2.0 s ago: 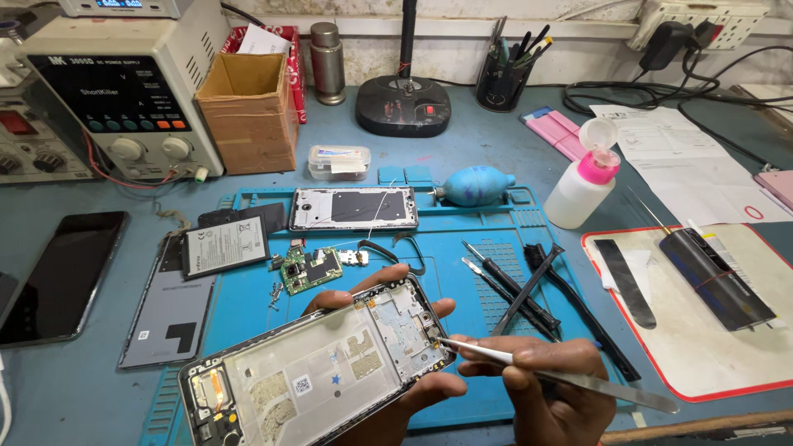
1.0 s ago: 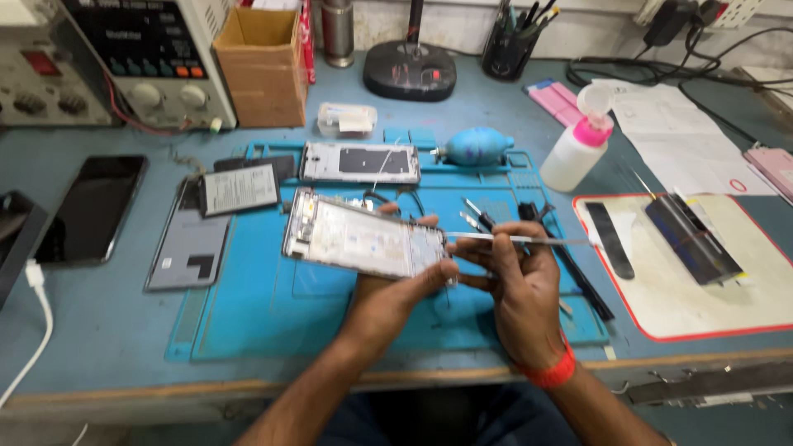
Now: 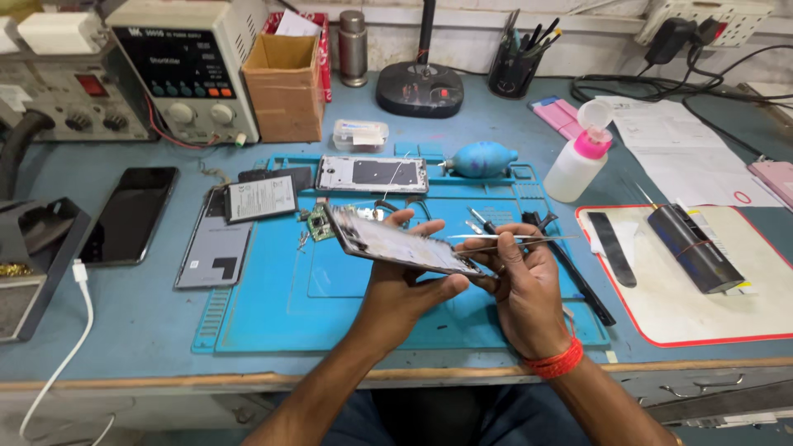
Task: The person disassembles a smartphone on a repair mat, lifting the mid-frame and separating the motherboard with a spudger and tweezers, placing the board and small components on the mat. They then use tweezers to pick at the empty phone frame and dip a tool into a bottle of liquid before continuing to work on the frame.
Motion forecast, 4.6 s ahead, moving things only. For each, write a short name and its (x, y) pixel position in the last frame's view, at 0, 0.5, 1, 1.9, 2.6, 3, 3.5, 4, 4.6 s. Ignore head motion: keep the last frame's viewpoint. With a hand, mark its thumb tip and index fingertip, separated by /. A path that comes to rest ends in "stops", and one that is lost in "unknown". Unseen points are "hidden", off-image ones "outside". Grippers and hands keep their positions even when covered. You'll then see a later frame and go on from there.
empty smartphone frame: (401, 245) (394, 248) (397, 245) (400, 247) (378, 259) stops
metal tweezers: (515, 238) (510, 242) (516, 240) (520, 243) (526, 250) (533, 257) (525, 249) (534, 260) (541, 269)
left hand: (459, 283)/(415, 215) (448, 272)/(395, 207) (452, 271)/(394, 205) (460, 280)/(409, 207) (434, 294)/(407, 220) (432, 291)/(403, 214) stops
right hand: (510, 236)/(498, 230) (504, 240)/(496, 237) (510, 240)/(500, 236) (513, 240)/(502, 236) (512, 249)/(505, 242) (512, 256)/(510, 249) (511, 251)/(504, 245) (515, 258)/(515, 249) (515, 263)/(516, 254)

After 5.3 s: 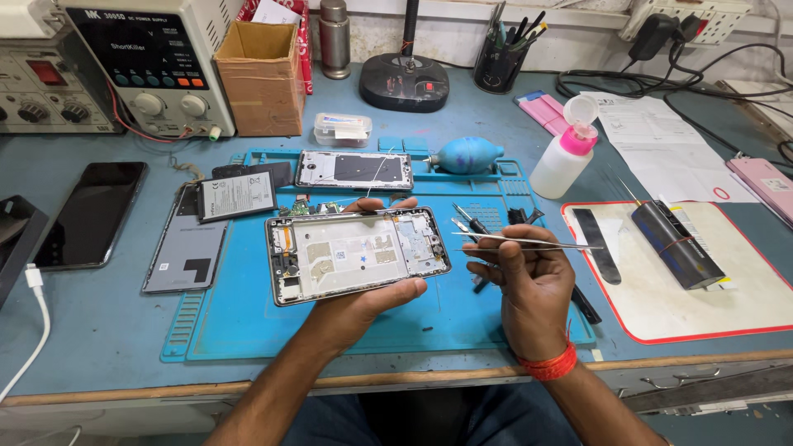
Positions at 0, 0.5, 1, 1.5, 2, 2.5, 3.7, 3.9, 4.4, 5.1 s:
empty smartphone frame: (357, 254) (355, 255) (354, 260) (360, 264) (365, 268) (346, 263) (353, 271) (354, 272) (348, 271) (345, 266)
metal tweezers: (525, 240) (524, 247) (526, 249) (515, 248) (510, 245) (518, 257) (526, 255) (528, 254) (521, 260) (524, 268)
left hand: (419, 286)/(388, 208) (418, 286)/(387, 208) (422, 286)/(388, 208) (424, 288)/(394, 210) (425, 295)/(398, 223) (414, 289)/(376, 212) (422, 295)/(387, 219) (427, 292)/(392, 220) (421, 292)/(382, 220) (418, 287)/(371, 208)
right hand: (510, 245)/(506, 232) (499, 249)/(506, 234) (488, 254)/(497, 240) (477, 258)/(486, 246) (474, 260)/(480, 251) (471, 264)/(475, 254) (479, 264)/(486, 251) (481, 263)/(487, 252) (470, 265)/(476, 256) (470, 268)/(481, 260)

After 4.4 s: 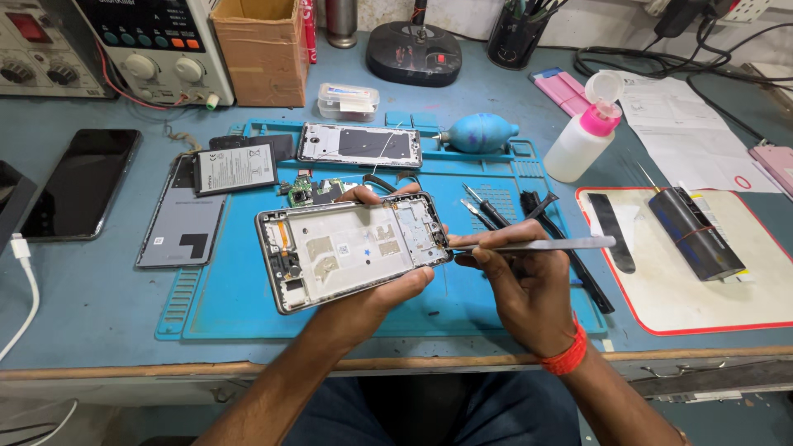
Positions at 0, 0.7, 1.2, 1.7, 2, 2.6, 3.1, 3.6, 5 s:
empty smartphone frame: (352, 251) (348, 246) (352, 245) (356, 244) (365, 255) (396, 274) (400, 274) (396, 273) (365, 252)
metal tweezers: (532, 245) (534, 254) (539, 246) (541, 244) (554, 239) (499, 232) (505, 230) (501, 229) (516, 224)
left hand: (426, 276)/(388, 199) (423, 270)/(377, 187) (426, 271)/(384, 193) (426, 269)/(386, 191) (435, 275)/(400, 201) (445, 292)/(422, 219) (444, 289)/(424, 218) (445, 290)/(423, 216) (438, 288)/(406, 189)
right hand: (477, 249)/(484, 240) (477, 252)/(489, 244) (483, 247)/(490, 237) (489, 243)/(495, 235) (507, 236)/(510, 225) (452, 259)/(455, 244) (463, 249)/(460, 249) (457, 256)/(455, 240) (469, 249)/(459, 254)

